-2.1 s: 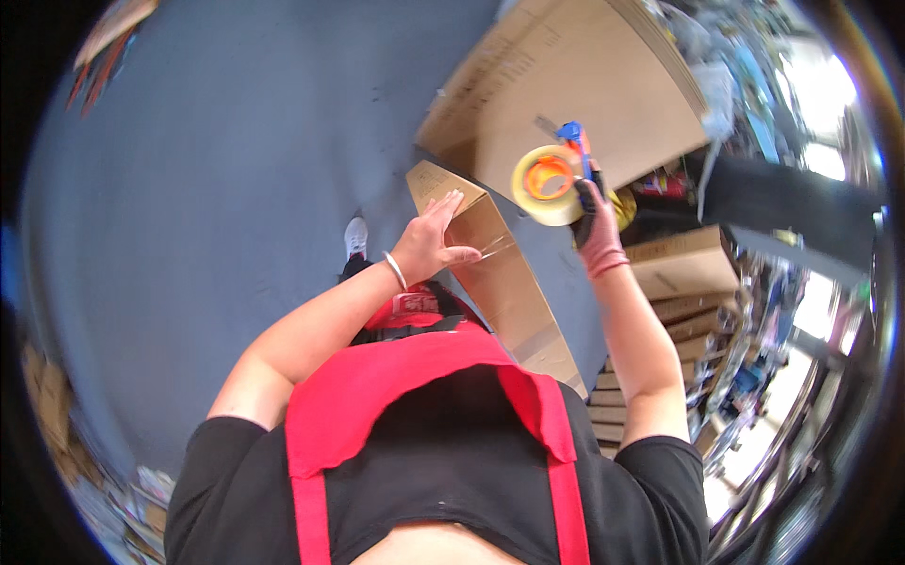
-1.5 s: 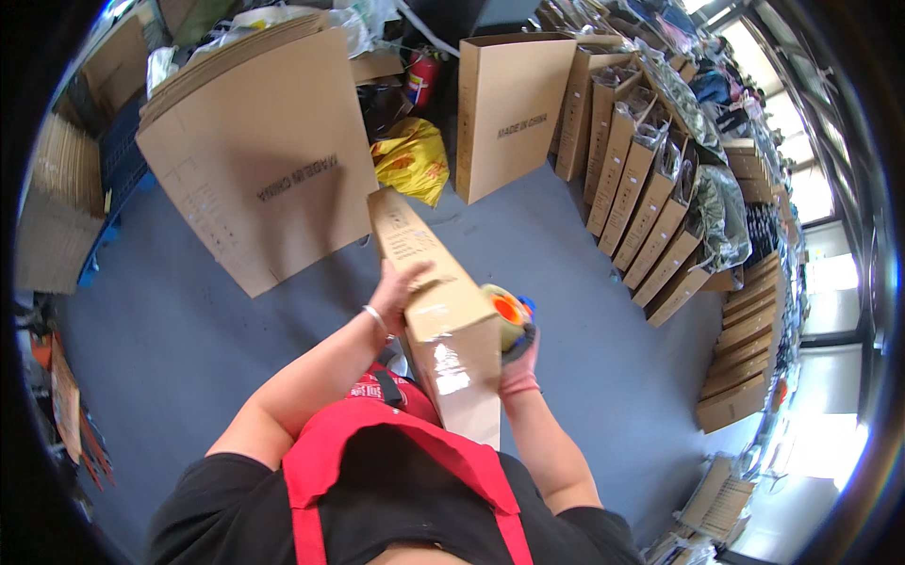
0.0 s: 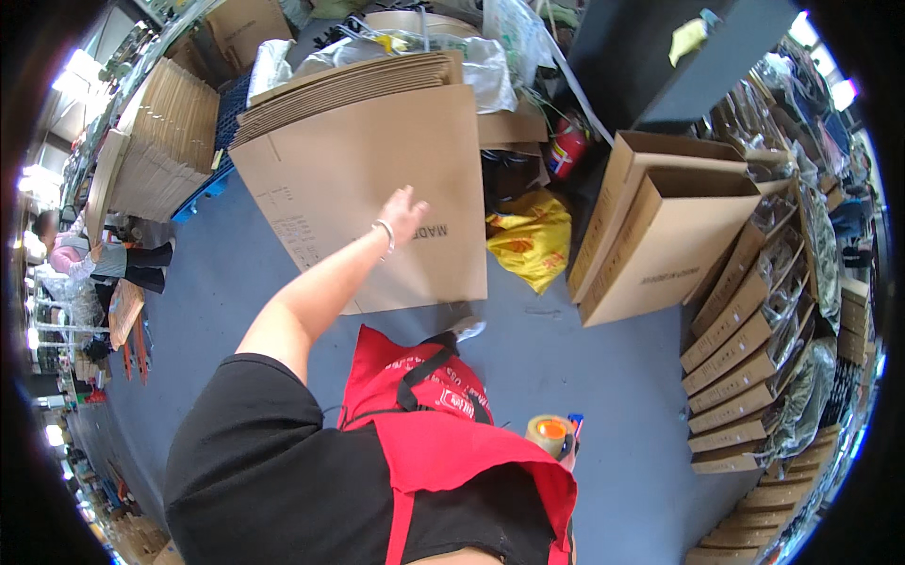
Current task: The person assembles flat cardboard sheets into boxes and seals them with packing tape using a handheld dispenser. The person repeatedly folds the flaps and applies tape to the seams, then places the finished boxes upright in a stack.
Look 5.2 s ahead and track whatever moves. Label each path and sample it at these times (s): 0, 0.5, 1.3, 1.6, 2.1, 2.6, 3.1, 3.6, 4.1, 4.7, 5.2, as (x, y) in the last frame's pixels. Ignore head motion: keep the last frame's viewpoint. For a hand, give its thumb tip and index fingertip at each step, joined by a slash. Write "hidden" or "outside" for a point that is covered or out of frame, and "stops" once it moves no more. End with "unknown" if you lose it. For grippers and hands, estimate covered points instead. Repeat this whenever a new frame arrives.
blue and orange tape dispenser: (554, 434) (515, 457) (495, 411) (497, 412) (532, 502) (543, 509) (494, 512) (525, 516) (351, 461) (394, 464) (444, 487)
slim brown cardboard box: (375, 198) (380, 205) (363, 390) (364, 384) (344, 408) (384, 459) (380, 470) (382, 464) (357, 461) (336, 463) (354, 452)
left hand: (424, 206)/(408, 188) (348, 144)/(329, 118) (240, 400)/(214, 395) (232, 373)/(231, 366) (201, 398)/(204, 376) (270, 498)/(271, 468) (265, 502)/(276, 480) (296, 472)/(299, 468) (314, 485)/(302, 458) (296, 490)/(293, 474) (314, 468)/(323, 458)
right hand: (566, 435)/(573, 423) (519, 461)/(538, 452) (503, 477)/(494, 438) (516, 458)/(504, 430) (524, 488)/(538, 486) (502, 495)/(528, 495) (476, 509)/(488, 491) (498, 485)/(498, 482) (378, 500)/(358, 476) (395, 495)/(387, 488) (450, 515)/(486, 490)

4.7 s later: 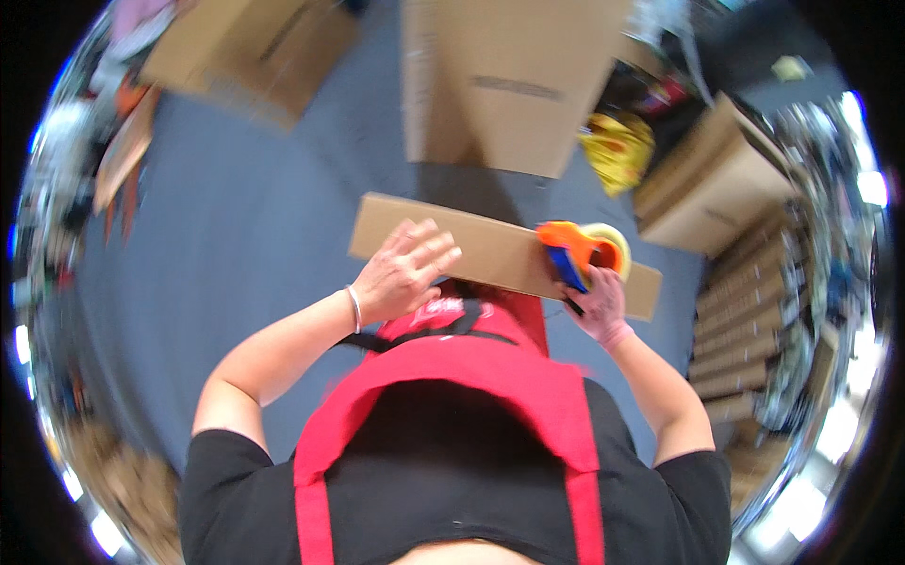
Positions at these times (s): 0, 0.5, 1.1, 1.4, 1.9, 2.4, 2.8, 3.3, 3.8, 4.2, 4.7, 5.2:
blue and orange tape dispenser: (583, 253) (643, 274) (647, 279) (638, 303) (613, 329) (608, 328) (603, 340) (598, 319) (676, 312) (669, 276) (672, 273) (664, 298)
slim brown cardboard box: (498, 256) (507, 254) (556, 262) (556, 262) (556, 262) (530, 265) (550, 244) (549, 244) (570, 246) (572, 245) (579, 239) (577, 226)
left hand: (434, 293)/(458, 254) (445, 272)/(486, 246) (647, 200)/(640, 241) (652, 254)/(646, 263) (627, 218)/(622, 221) (595, 236)/(590, 204) (570, 281)/(619, 238) (575, 288)/(618, 245) (647, 279)/(648, 282) (632, 267)/(619, 257) (617, 264)/(616, 212) (635, 303)/(625, 276)
right hand: (566, 301)/(563, 289) (660, 299)/(671, 282) (661, 313)/(663, 290) (611, 347)/(651, 316) (595, 367)/(620, 339) (590, 361)/(614, 335) (580, 370)/(609, 347) (599, 318)/(605, 308) (686, 349)/(690, 313) (687, 300)/(674, 277) (687, 295)/(676, 274) (668, 323)/(669, 297)

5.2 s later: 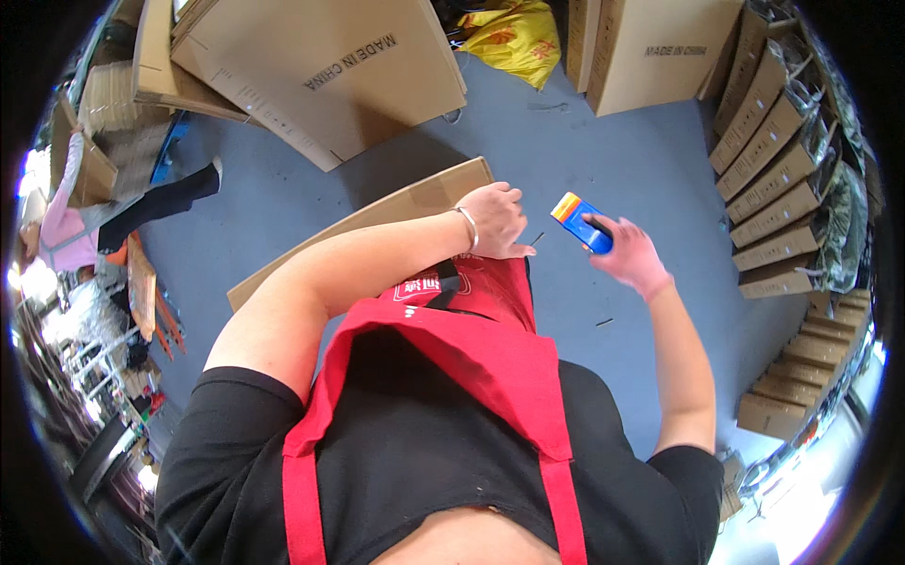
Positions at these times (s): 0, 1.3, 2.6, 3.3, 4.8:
blue and orange tape dispenser: (583, 223) (368, 325) (337, 353) (266, 344) (306, 318)
slim brown cardboard box: (371, 229) (371, 256) (294, 272) (258, 279) (323, 257)
left hand: (525, 255)/(504, 223) (375, 215)/(365, 178) (298, 301)/(304, 277) (243, 305)/(248, 314) (291, 288)/(279, 248)
right hand: (599, 256)/(593, 218) (362, 361)/(369, 329) (338, 383)/(345, 352) (269, 382)/(261, 357) (313, 345)/(308, 317)

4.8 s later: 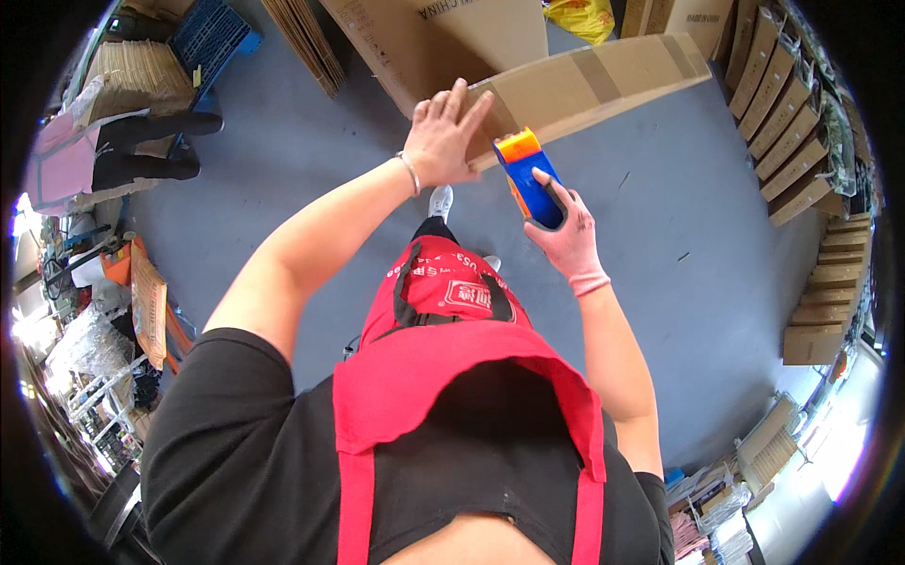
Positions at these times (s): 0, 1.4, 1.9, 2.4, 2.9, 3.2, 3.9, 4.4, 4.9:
blue and orange tape dispenser: (530, 178) (509, 130) (481, 119) (501, 109) (619, 37) (592, 17) (724, 223) (807, 143) (716, 145)
slim brown cardboard box: (573, 92) (547, 84) (484, 128) (482, 129) (570, 122) (581, 136) (660, 158) (754, 72) (709, 24)
left hand: (475, 164)/(492, 93) (439, 136)/(453, 131) (436, 142)/(427, 148) (442, 116)/(426, 125) (508, 118)/(447, 108) (539, 132)/(497, 58) (698, 154)/(690, 162) (782, 96)/(769, 73) outside
right hand: (528, 224)/(539, 172) (566, 157)/(507, 117) (538, 128)/(475, 107) (557, 120)/(500, 98) (617, 54)/(602, 41) (612, 5)/outside (736, 220)/(728, 208) (813, 154)/(816, 154) (719, 139)/(724, 147)

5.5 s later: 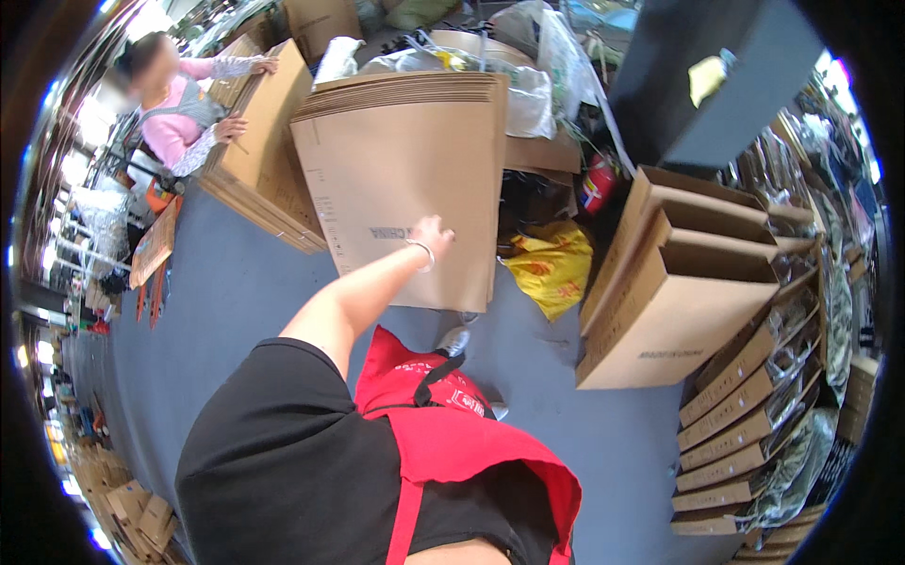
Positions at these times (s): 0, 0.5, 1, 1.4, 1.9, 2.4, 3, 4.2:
blue and orange tape dispenser: (535, 453) (522, 427) (518, 309) (455, 369) (461, 365) (492, 512) (458, 499) (340, 385)
slim brown cardboard box: (406, 198) (420, 197) (399, 224) (366, 340) (360, 342) (364, 392) (368, 421) (375, 401)
left hand: (452, 234)/(438, 220) (400, 127)/(387, 104) (364, 161)/(355, 166) (268, 332)/(264, 329) (232, 319)/(237, 313) (208, 351)/(218, 345) (245, 424)/(250, 406) (294, 419)/(299, 397)
right hand: (545, 482)/(565, 477) (497, 449)/(528, 443) (529, 315)/(561, 301) (434, 426)/(447, 397) (442, 418)/(449, 400) (492, 495)/(496, 493) (427, 502)/(455, 494) (348, 427)/(348, 422)

